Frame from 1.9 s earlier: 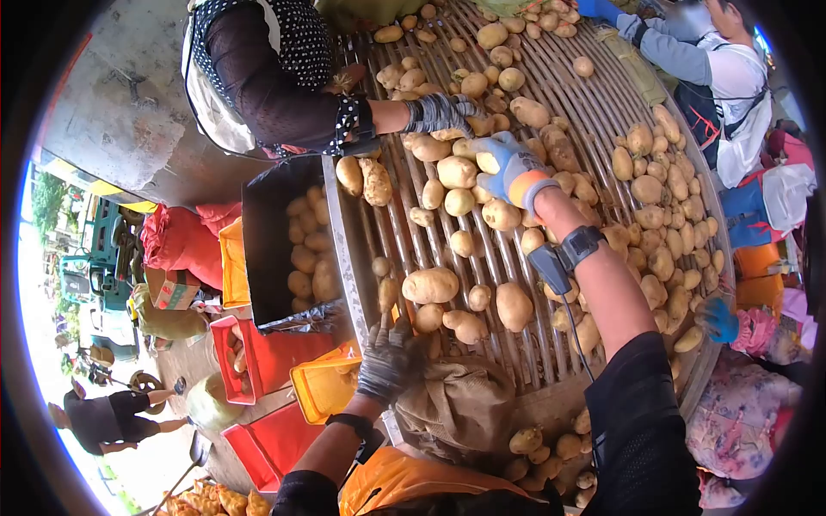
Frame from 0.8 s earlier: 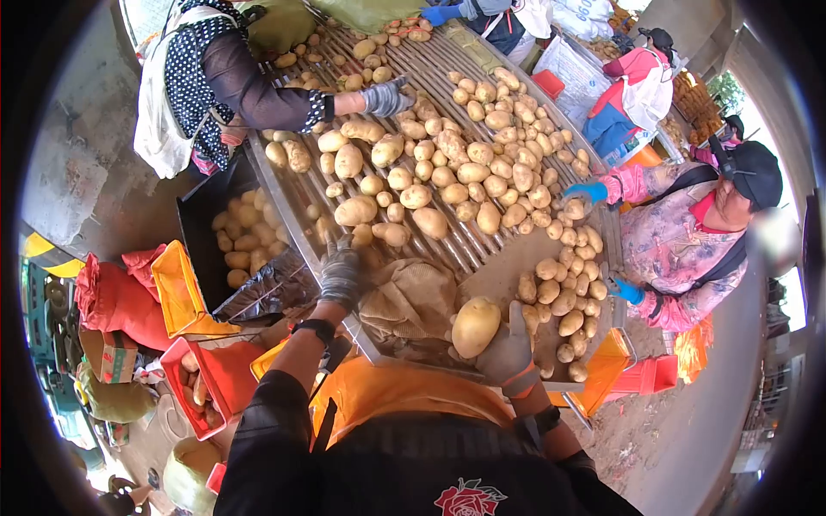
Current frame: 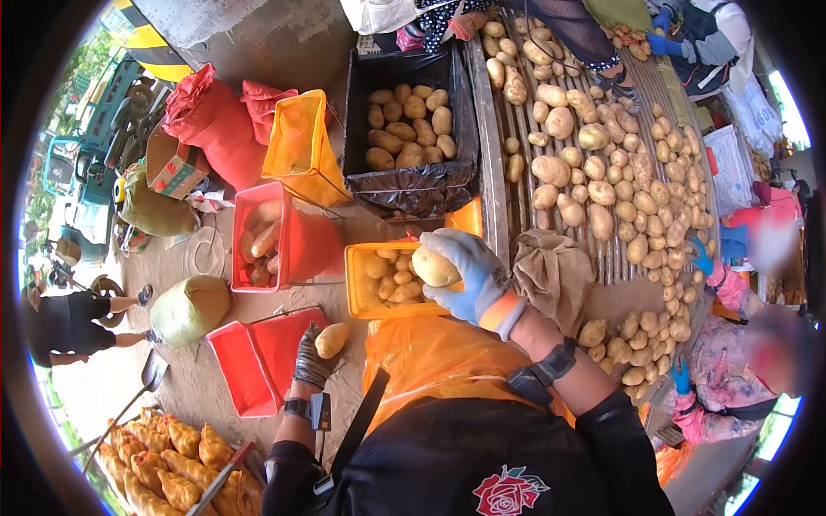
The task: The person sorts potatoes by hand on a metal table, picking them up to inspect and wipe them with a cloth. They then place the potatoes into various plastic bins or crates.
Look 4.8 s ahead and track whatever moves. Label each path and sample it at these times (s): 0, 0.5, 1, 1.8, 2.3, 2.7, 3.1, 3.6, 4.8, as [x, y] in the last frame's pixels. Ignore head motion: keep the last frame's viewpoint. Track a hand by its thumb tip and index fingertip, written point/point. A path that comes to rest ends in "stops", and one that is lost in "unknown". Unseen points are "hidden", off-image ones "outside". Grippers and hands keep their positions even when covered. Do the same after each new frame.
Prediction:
small oblong potato: [332, 339] [379, 297] hidden hidden hidden hidden hidden hidden hidden
small round potato: [580, 193] [580, 193] [580, 193] [576, 159] [623, 204] [659, 245] [595, 337] [507, 341] hidden
large yellow potato: [594, 137] [594, 137] [594, 137] [594, 137] [588, 135] [664, 211] [602, 300] [435, 299] hidden
left hand: [314, 325]/[325, 322] [378, 282]/[372, 267] [484, 225]/[470, 200] [524, 239]/[504, 194] [522, 233]/[509, 194] [525, 237]/[512, 187] [521, 238]/[516, 204] [427, 275]/[443, 274] [533, 252]/[559, 233]
right hand: [432, 285]/[436, 234] [551, 309]/[553, 288] [599, 345]/[600, 334] [577, 163]/[569, 153] [597, 147]/[591, 119] [682, 207]/[656, 202] [635, 296]/[593, 299] [487, 297]/[470, 311] [578, 327]/[562, 322]

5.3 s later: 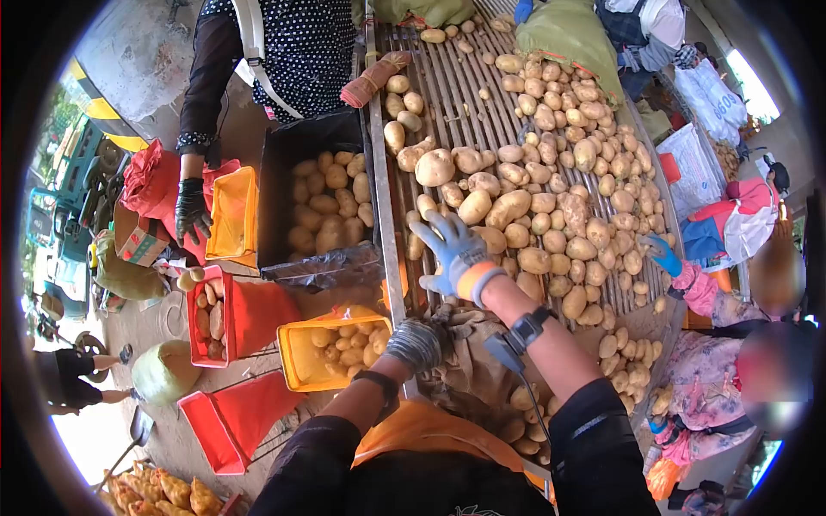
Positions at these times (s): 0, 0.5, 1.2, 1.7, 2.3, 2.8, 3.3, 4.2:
handful of small potatoes: [427, 210] [418, 225] [503, 370] [432, 411] [382, 422] [292, 391] hidden hidden
left hand: [443, 341]/[444, 315] [443, 341]/[440, 332] [446, 343]/[436, 325] [409, 382]/[432, 370] [365, 401]/[390, 378] [339, 385]/[350, 385] [326, 371]/[333, 367] [443, 366]/[470, 334]
right hand: [427, 281]/[418, 224] [423, 242]/[412, 219] [552, 348]/[512, 332] [468, 389]/[431, 369] [412, 401]/[386, 384] [294, 359]/[290, 363] [331, 358]/[338, 337] [503, 266]/[504, 251]

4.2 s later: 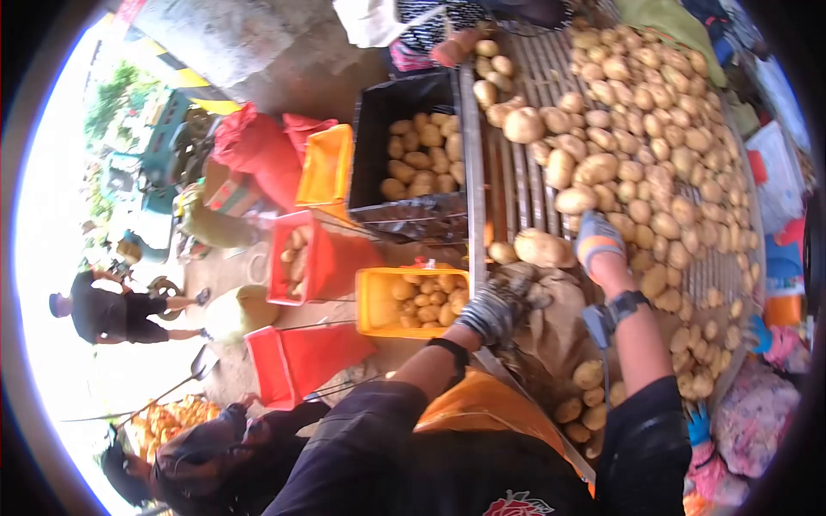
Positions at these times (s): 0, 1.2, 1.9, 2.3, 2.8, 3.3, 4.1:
handful of oval potatoes: hidden [601, 225] [500, 229] [534, 315] [507, 373] [442, 389] [471, 385]
left hand: [513, 324]/[546, 294] [518, 311]/[539, 294] [518, 316]/[529, 300] [522, 327]/[532, 300] [520, 317]/[534, 295] [416, 315]/[439, 307] [398, 292]/[409, 290]
right hand: [586, 228]/[589, 214] [602, 201]/[590, 180] [495, 243]/[509, 220] [566, 291]/[516, 284] [524, 364]/[504, 337] [425, 357]/[438, 330] [538, 388]/[500, 345]

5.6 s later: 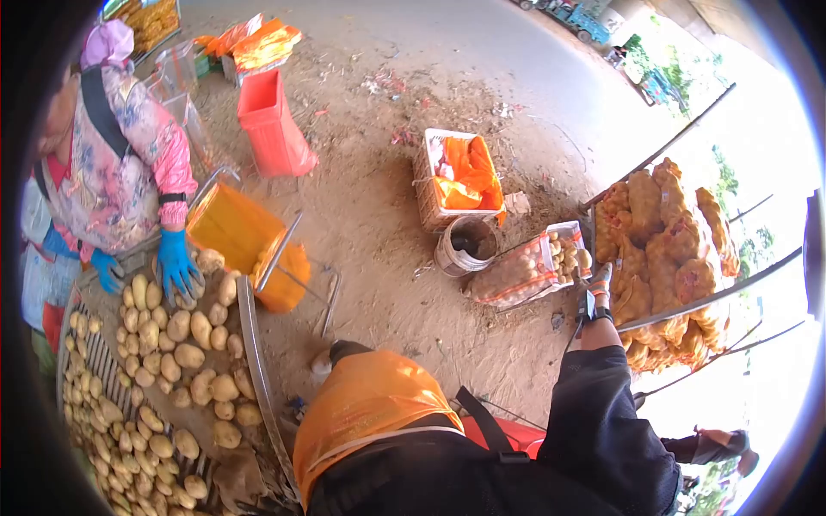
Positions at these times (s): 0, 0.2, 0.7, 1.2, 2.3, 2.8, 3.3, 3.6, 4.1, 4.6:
pair of pale potatoes: hidden hidden hidden hidden [231, 446] [218, 473] outside hidden hidden hidden
medium yellow potato: hidden hidden hidden hidden hidden hidden hidden outside [168, 485] outside
right hand: [592, 255]/[583, 254] [530, 272]/[524, 277] [288, 271]/[293, 269] [195, 448]/[180, 444] [240, 440]/[220, 451] [220, 483]/[213, 478] outside outside [174, 472]/[169, 480] outside

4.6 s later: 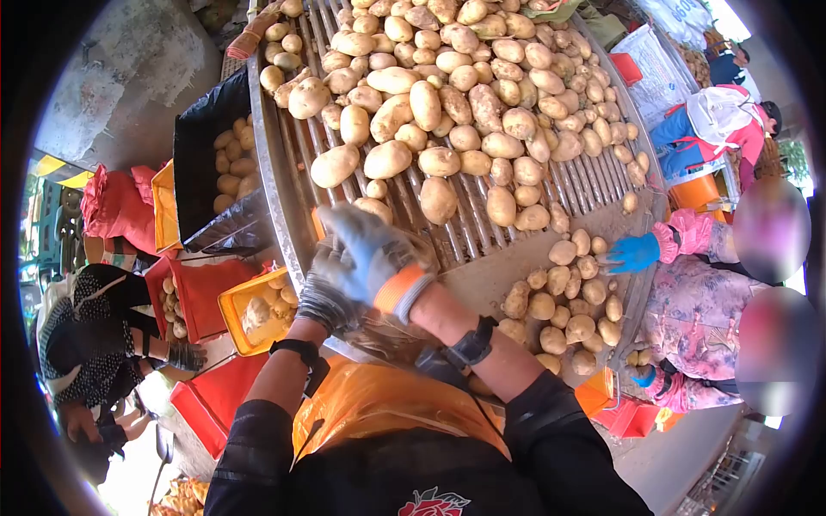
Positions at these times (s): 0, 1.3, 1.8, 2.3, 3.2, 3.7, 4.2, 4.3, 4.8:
handful of knobby potatoes: hidden hidden hidden hidden hidden [556, 292] [509, 300] [529, 318] [490, 385]
right hand: [322, 266]/[328, 210] [530, 360]/[543, 336] [497, 297]/[504, 256] [582, 297]/[591, 277] [535, 330]/[535, 307] [545, 295]/[543, 275] [499, 307]/[507, 285] [532, 313]/[522, 304] [539, 365]/[490, 343]

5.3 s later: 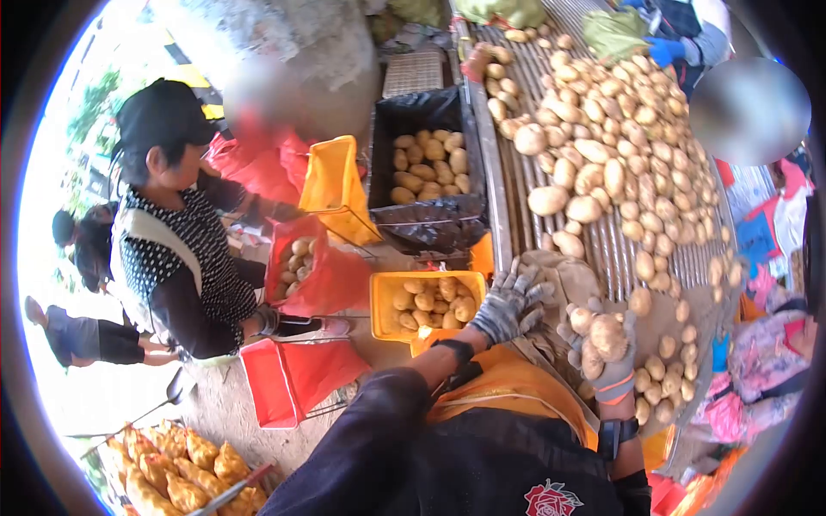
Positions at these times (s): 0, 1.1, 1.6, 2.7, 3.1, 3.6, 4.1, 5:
pair of large potatoes: hidden hidden hidden hidden hidden [640, 285] [648, 265] [613, 321]
left hand: [538, 313]/[547, 286] [363, 394]/[359, 396] [384, 340]/[382, 329] [562, 303]/[570, 273] [563, 303]/[567, 276] [556, 304]/[554, 279] [556, 302]/[553, 281] [582, 291]/[573, 260]
right hand: [637, 315]/[593, 300] [317, 283]/[323, 287] [495, 327]/[498, 291] [659, 358]/[658, 351] [617, 336]/[625, 321] [657, 265]/[662, 243] [650, 231]/[642, 227] [623, 311]/[626, 286]

